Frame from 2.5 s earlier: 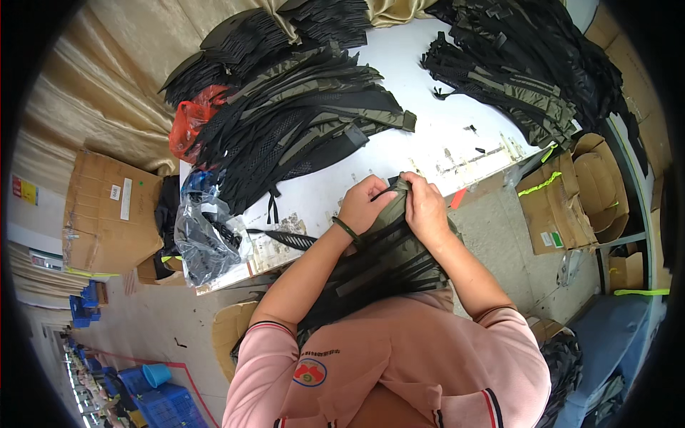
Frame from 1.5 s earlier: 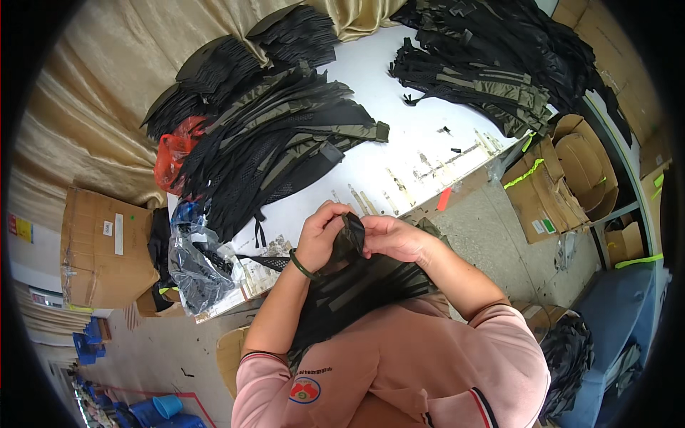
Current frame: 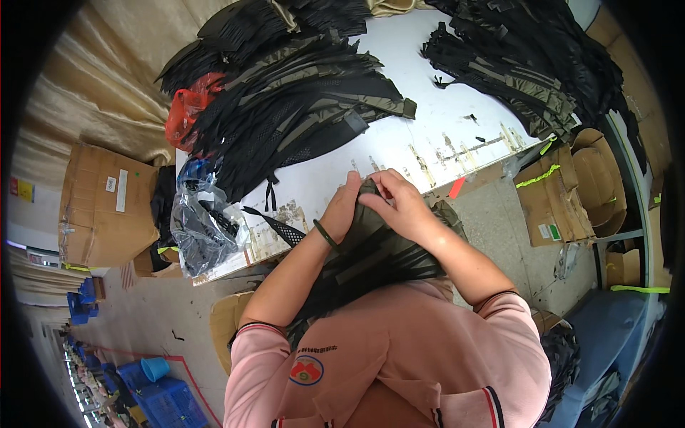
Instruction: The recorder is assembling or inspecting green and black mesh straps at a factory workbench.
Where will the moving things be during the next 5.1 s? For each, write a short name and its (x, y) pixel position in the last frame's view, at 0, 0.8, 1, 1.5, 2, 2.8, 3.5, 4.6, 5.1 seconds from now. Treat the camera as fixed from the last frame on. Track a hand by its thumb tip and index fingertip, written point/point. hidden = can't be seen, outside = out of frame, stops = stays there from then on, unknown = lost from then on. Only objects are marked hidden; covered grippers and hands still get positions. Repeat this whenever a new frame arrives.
green and black mesh strap: (353, 233) (391, 229) (379, 241) hidden hidden hidden hidden hidden hidden
bundle of green and black mesh straps: (369, 273) (369, 273) (369, 273) (342, 278) (352, 281) (332, 146) (328, 153) stops
green and black mesh strap: hidden hidden hidden hidden hidden hidden hidden (349, 171) (360, 200)
left hand: (356, 174)/(380, 190) (326, 265)/(320, 268) (328, 290)/(317, 289) (345, 296)/(371, 301) (353, 288)/(372, 275) (341, 165)/(356, 168) (267, 190)/(288, 187) (258, 205)/(274, 191) (284, 233)/(287, 225)
right hand: (368, 198)/(375, 187) (468, 161)/(469, 169) (438, 195)/(448, 184) (356, 269)/(355, 239) (358, 276)/(359, 260) (356, 150)/(344, 119) (362, 153)/(342, 129) (368, 174)/(347, 153) (353, 204)/(345, 186)

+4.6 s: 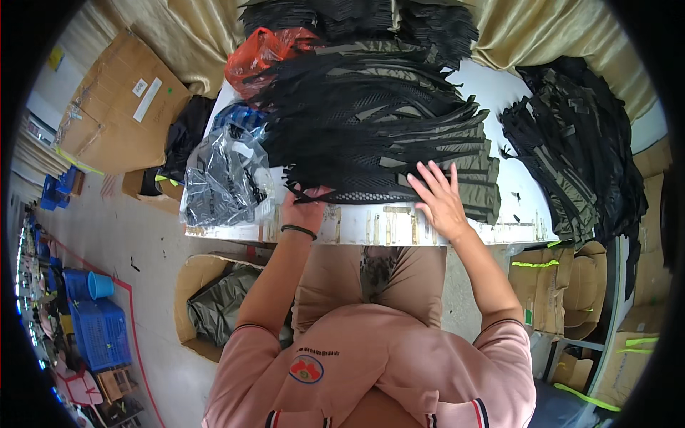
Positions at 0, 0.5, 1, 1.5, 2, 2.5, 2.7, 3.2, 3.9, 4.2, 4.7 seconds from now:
green and black mesh strap: (401, 195) (403, 226) (406, 228) (397, 239) (400, 235) (405, 235) (401, 230) (403, 236) (392, 266) (390, 267) (393, 263)
green and black mesh strap: hidden (397, 211) (410, 219) (395, 223) (401, 218) (407, 218) (404, 216) (409, 220) (395, 218) stops
clear plastic bag of buckles: (227, 182) (227, 182) (227, 182) (227, 182) (234, 180) (246, 175) (239, 178) stops
black plastic buckle: hidden hidden hidden hidden hidden hidden hidden (269, 199) (336, 245) stops
left hand: (293, 183)/(313, 176) (310, 224)/(315, 217) (316, 220)/(317, 210) (296, 201)/(290, 203) (195, 179)/(197, 179) (197, 162)/(191, 157) (286, 196)/(287, 186) (270, 205)/(270, 190) (329, 232)/(334, 237) (329, 236)/(334, 240) (330, 238)/(335, 242)
right hand: (418, 206)/(411, 178) (394, 228)/(396, 208) (352, 211)/(354, 207) (327, 225)/(326, 218) (333, 215)/(332, 211) (336, 215)/(335, 211) (334, 211)/(334, 208) (333, 214)/(332, 211) (348, 248)/(345, 251) (346, 254)/(340, 249) (344, 252)/(343, 247)

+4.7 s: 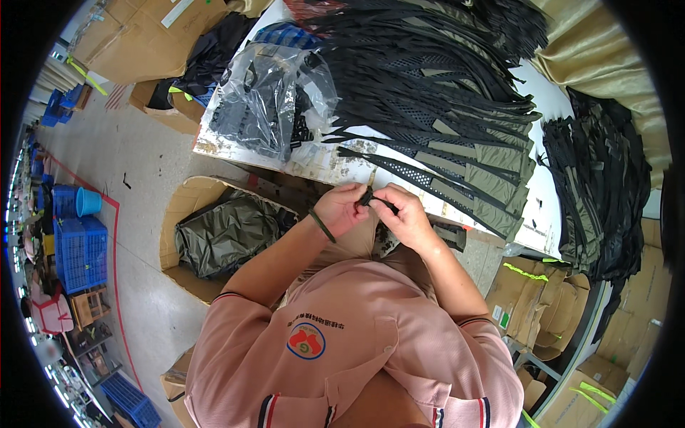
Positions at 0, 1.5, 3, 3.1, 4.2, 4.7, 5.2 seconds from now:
green and black mesh strap: (417, 229) (418, 231) (394, 236) stops
green and black mesh strap: (435, 184) (435, 184) (436, 190) (437, 191) (444, 203) stops
black plastic buckle: (365, 198) (386, 196) hidden hidden hidden hidden hidden
black plastic buckle: hidden hidden (306, 133) (307, 131) (361, 163) (367, 169) (368, 172)
left hand: (361, 186)/(365, 192) (380, 206)/(377, 199) (301, 141)/(302, 126) (307, 139)/(308, 128) (352, 152)/(360, 159) (363, 158)/(368, 166) (360, 162)/(371, 168)
right hand: (376, 205)/(376, 200) (386, 204)/(399, 197) (351, 160)/(349, 153) (356, 157)/(354, 151) (374, 168)/(367, 165) (379, 178)/(377, 173) (380, 179)/(380, 176)

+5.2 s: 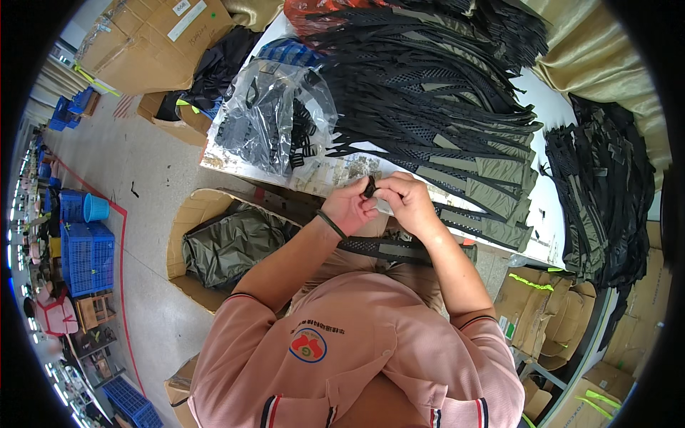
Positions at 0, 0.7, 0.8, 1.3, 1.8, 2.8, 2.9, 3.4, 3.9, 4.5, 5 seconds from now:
green and black mesh strap: (446, 216) (443, 216) (444, 215) (444, 215) (445, 216) (393, 256) stops
green and black mesh strap: (433, 174) (433, 174) (433, 174) (433, 174) (433, 174) (436, 180) (436, 181) (440, 194) (450, 207) (448, 208) (454, 212)
black plastic buckle: (369, 187) (376, 191) (381, 190) (391, 186) (392, 188) hidden hidden hidden hidden hidden hidden
left hand: (362, 177)/(373, 183) (372, 178)/(368, 182) (375, 179)/(370, 183) (385, 203)/(383, 191) (389, 218)/(385, 197) (322, 233)/(318, 218) (337, 205)/(333, 184) (341, 179)/(340, 172) (320, 162)/(323, 153) (310, 159)/(308, 145) (321, 157)/(318, 153)
right hand: (381, 194)/(381, 191) (381, 198)/(383, 190) (381, 199)/(388, 189) (387, 202)/(398, 192) (389, 197)/(402, 190) (447, 181)/(450, 174) (447, 183)/(449, 178) (451, 199)/(452, 196) (363, 187)/(362, 174) (366, 178)/(363, 172) (371, 177)/(370, 177)

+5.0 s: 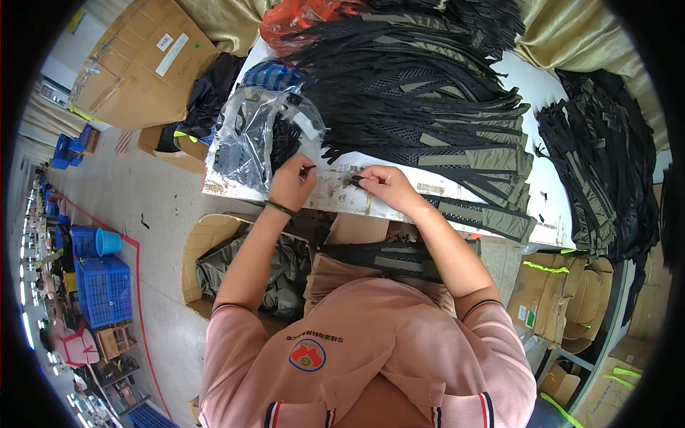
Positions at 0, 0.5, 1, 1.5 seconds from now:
black plastic buckle: (305, 171) (363, 190) stops
left hand: (313, 172)/(310, 168) (354, 189)/(359, 182) (359, 190)/(369, 183) (358, 190)/(367, 181)
right hand: (362, 185)/(362, 184) (377, 190)/(371, 191) (372, 195)/(369, 192) (372, 197)/(369, 193)

